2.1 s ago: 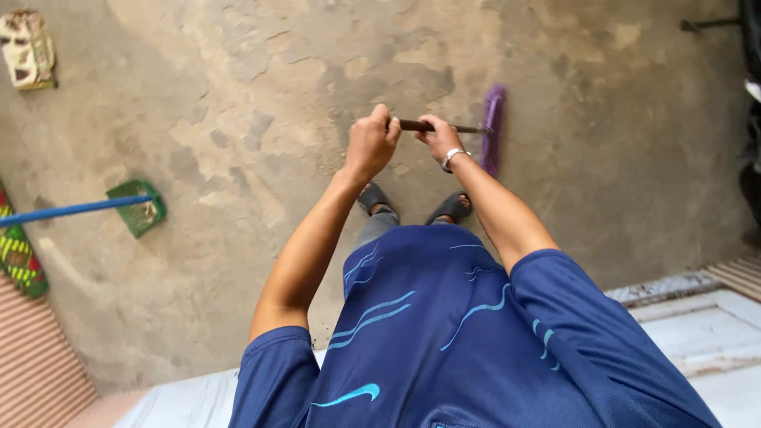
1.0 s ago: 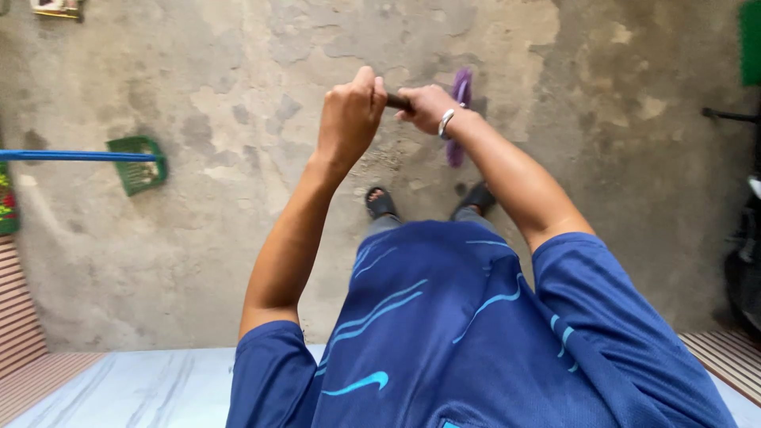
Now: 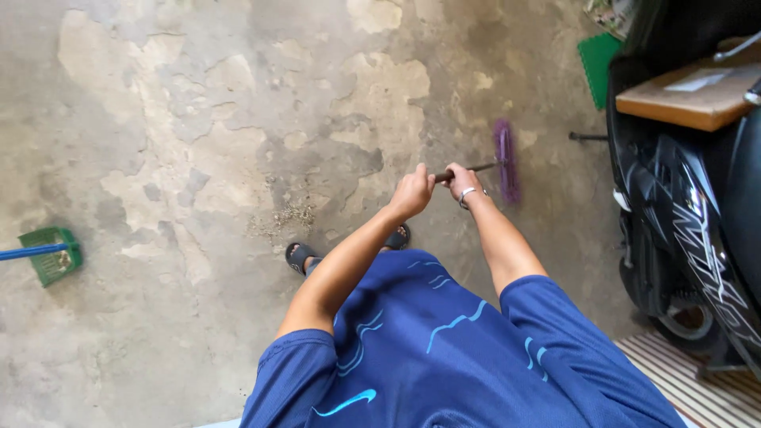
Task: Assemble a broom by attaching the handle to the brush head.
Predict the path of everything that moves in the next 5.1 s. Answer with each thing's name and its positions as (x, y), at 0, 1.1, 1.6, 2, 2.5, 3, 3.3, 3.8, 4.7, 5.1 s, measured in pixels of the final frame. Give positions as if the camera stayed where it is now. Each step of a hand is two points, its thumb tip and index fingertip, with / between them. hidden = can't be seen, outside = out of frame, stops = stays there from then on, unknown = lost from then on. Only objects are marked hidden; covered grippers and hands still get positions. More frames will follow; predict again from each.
purple broom with dark handle: (503, 162) (233, 212) (179, 216) (281, 165) (485, 120) (468, 116) (377, 93) (232, 126) (141, 142) (163, 43)
left hand: (434, 176)/(423, 174) (129, 245)/(133, 249) (104, 245)/(108, 247) (189, 184)/(188, 192) (405, 102)/(399, 105) (407, 99)/(401, 102) (301, 87)/(299, 93) (128, 169)/(134, 176) (55, 214)/(64, 220) (138, 131)/(151, 141)
right hand: (447, 177)/(447, 172) (196, 238)/(198, 231) (183, 239)/(181, 232) (253, 195)/(253, 185) (420, 124)/(420, 119) (421, 123)/(422, 112) (340, 114)/(335, 103) (200, 173)/(200, 169) (155, 202)/(157, 193) (189, 124)/(183, 116)

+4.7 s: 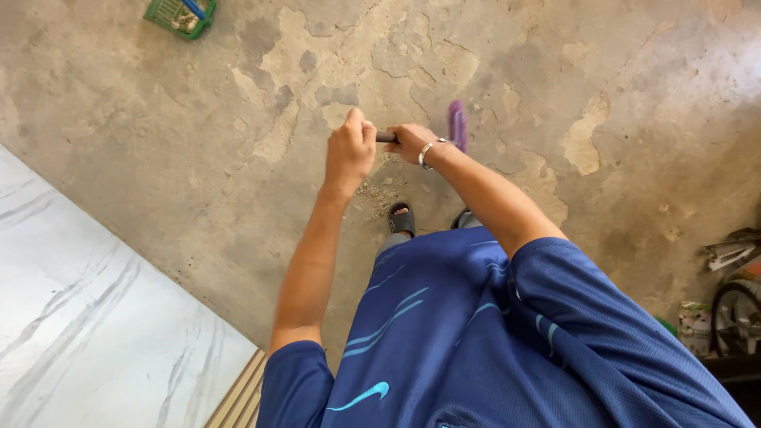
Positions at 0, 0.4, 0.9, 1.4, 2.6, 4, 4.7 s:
purple broom with dark handle: (457, 130) (534, 76) (520, 26) (436, 77) outside outside (469, 115)
left hand: (366, 119)/(362, 126) (445, 102)/(437, 111) (448, 77)/(444, 85) (379, 142)/(383, 157) outside (520, 48)/(519, 60) (448, 154)/(451, 165)
right hand: (385, 149)/(391, 142) (457, 119)/(459, 108) (453, 94)/(459, 84) (392, 159)/(392, 150) (541, 1)/outside (498, 80)/(496, 71) (440, 176)/(434, 169)

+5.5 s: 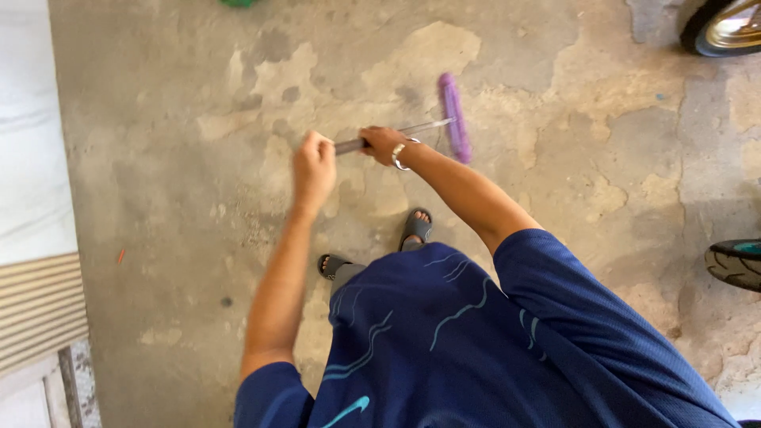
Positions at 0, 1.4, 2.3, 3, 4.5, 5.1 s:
purple broom with dark handle: (453, 120) (374, 135) (189, 230) (384, 78) (446, 72) (237, 179)
left hand: (326, 141)/(329, 148) (298, 170)/(297, 176) (138, 243)/(144, 252) (307, 62)/(308, 73) (360, 88)/(360, 94) (151, 232)/(159, 235)
right hand: (358, 151)/(365, 143) (332, 176)/(328, 167) (199, 246)/(195, 240) (336, 102)/(341, 94) (384, 112)/(384, 101) (216, 228)/(216, 220)

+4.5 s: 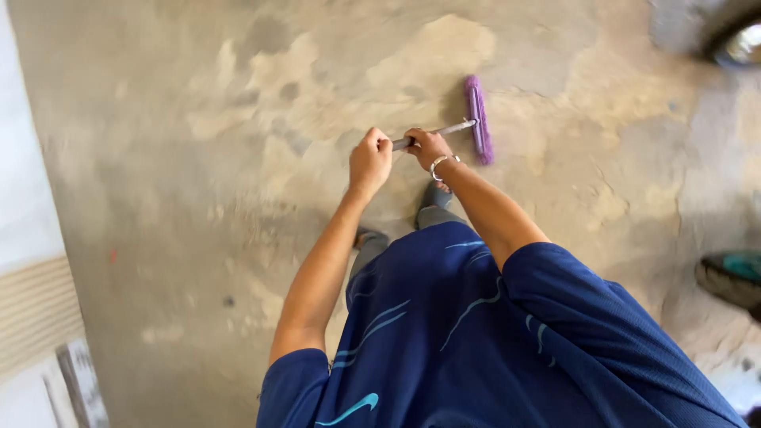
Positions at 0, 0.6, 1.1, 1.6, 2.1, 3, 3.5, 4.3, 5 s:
purple broom with dark handle: (477, 121) (254, 227) (189, 286) (241, 217) outside outside (279, 95) (186, 291) (189, 88)
left hand: (387, 138)/(386, 142) (168, 289)/(175, 290) (117, 341)/(129, 342) (94, 206)/(107, 208) (309, 49)/(314, 72) (331, 64)/(336, 78) (235, 185)/(245, 195) (137, 357)/(149, 363) (112, 174)/(123, 193)
right hand: (405, 150)/(406, 138) (229, 266)/(228, 257) (187, 309)/(183, 301) (186, 212)/(190, 203) (339, 50)/(335, 45) (356, 65)/(350, 55) (272, 170)/(268, 164) (198, 319)/(194, 315) (176, 166)/(175, 159)

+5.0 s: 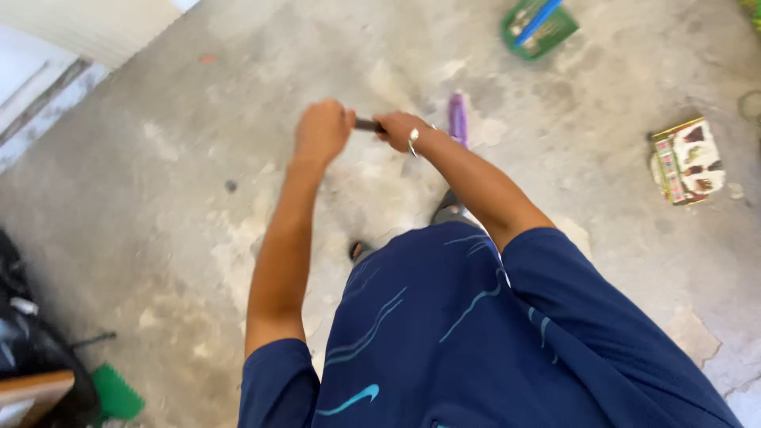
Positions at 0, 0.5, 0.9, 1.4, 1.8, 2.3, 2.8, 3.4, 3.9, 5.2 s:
purple broom with dark handle: (458, 125) (624, 97) (608, 95) (470, 72) (322, 107) (230, 132) (241, 53) (221, 35) (206, 191) (251, 427)
left hand: (354, 111)/(339, 124) (519, 115)/(501, 123) (520, 103)/(505, 113) (399, 97)/(390, 111) (234, 132)/(234, 145) (161, 139)/(167, 151) (193, 127)/(204, 142) (217, 101)/(226, 112) (205, 248)/(207, 251) outside
right hand: (375, 135)/(380, 130) (525, 123)/(524, 117) (521, 118)/(517, 108) (414, 108)/(410, 105) (279, 144)/(274, 140) (216, 159)/(209, 154) (244, 122)/(230, 119) (257, 98)/(257, 96) (258, 233)/(256, 227) (312, 421)/(310, 427)

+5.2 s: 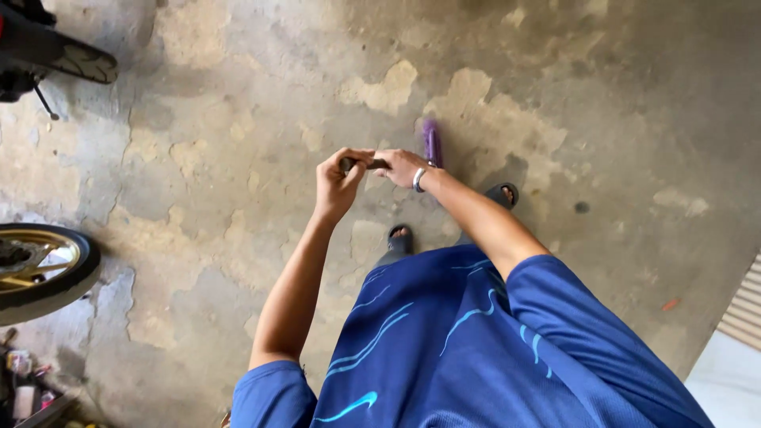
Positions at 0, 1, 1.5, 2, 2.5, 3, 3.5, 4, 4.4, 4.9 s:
purple broom with dark handle: (432, 151) (675, 50) outside outside outside outside outside outside outside outside
left hand: (362, 160)/(367, 156) (613, 40)/(611, 31) outside outside outside outside outside outside outside outside
right hand: (377, 173)/(374, 162) (584, 61)/(584, 62) (456, 5)/outside outside outside outside outside outside outside outside

